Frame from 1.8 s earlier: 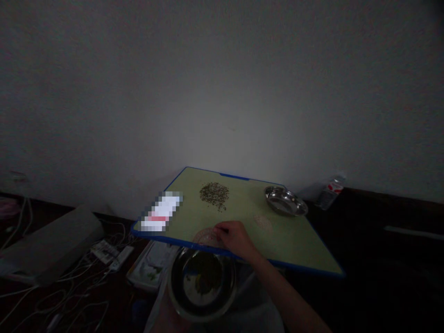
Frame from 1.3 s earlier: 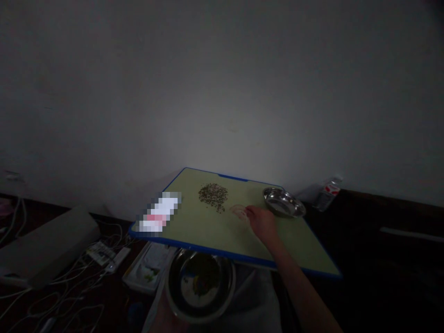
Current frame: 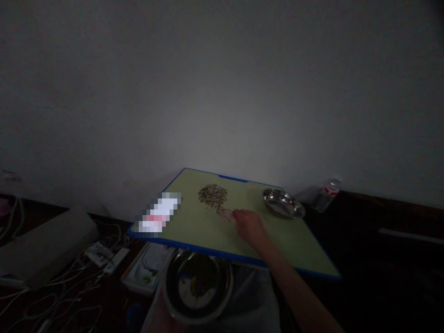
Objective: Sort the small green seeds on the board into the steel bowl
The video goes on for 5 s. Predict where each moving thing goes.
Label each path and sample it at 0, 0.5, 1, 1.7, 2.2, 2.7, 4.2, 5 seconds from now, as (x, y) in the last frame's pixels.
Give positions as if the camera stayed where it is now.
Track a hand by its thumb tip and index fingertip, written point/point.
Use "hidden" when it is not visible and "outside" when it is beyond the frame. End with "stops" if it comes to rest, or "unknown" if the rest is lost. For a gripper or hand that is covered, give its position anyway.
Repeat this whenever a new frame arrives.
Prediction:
clear plastic scraper: (228, 215) (225, 214) (223, 211) (214, 216) (215, 213) (207, 226) (252, 221) (261, 221)
left hand: (171, 264)/(190, 255) (168, 265)/(189, 259) (169, 268)/(189, 252) (173, 261)/(190, 261) (172, 267)/(194, 255) (195, 288)/(190, 249) (163, 278)/(175, 265) (164, 275)/(177, 267)
right hand: (235, 216)/(233, 219) (233, 215)/(231, 219) (231, 212)/(228, 215) (226, 221)/(218, 219) (222, 215)/(219, 217) (214, 223)/(211, 227) (258, 219)/(256, 228) (269, 217)/(267, 226)

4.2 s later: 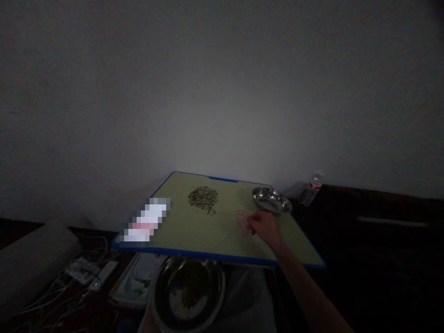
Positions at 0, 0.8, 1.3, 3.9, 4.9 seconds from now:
clear plastic scraper: (243, 221) (251, 221) (254, 217) (216, 209) (212, 208)
left hand: (153, 289)/(167, 273) (155, 286)/(169, 275) (159, 293)/(172, 267) (185, 292)/(179, 267) (182, 288)/(176, 265)
right hand: (248, 219)/(247, 227) (260, 216)/(257, 224) (261, 211)/(259, 213) (222, 209)/(219, 206) (218, 206)/(213, 204)

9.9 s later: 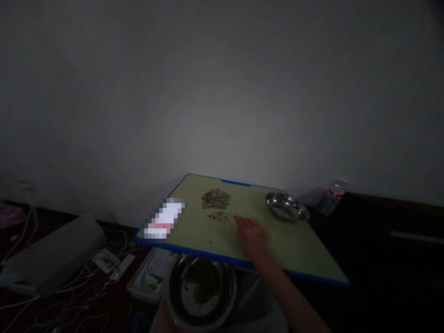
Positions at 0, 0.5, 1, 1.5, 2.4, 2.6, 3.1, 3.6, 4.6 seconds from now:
clear plastic scraper: (228, 218) (228, 219) (231, 223) (233, 228) (232, 221) (234, 220) (232, 221) (232, 217) (236, 224)
left hand: (203, 291)/(192, 254) (206, 298)/(190, 254) (198, 293)/(197, 261) (197, 289)/(193, 258) unknown
right hand: (242, 229)/(232, 218) (242, 230)/(232, 220) (245, 235)/(235, 224) (248, 240)/(238, 230) (245, 226)/(236, 221) (245, 222)/(237, 218) (243, 223)/(235, 220) (242, 218)/(235, 216) (245, 224)/(238, 221)

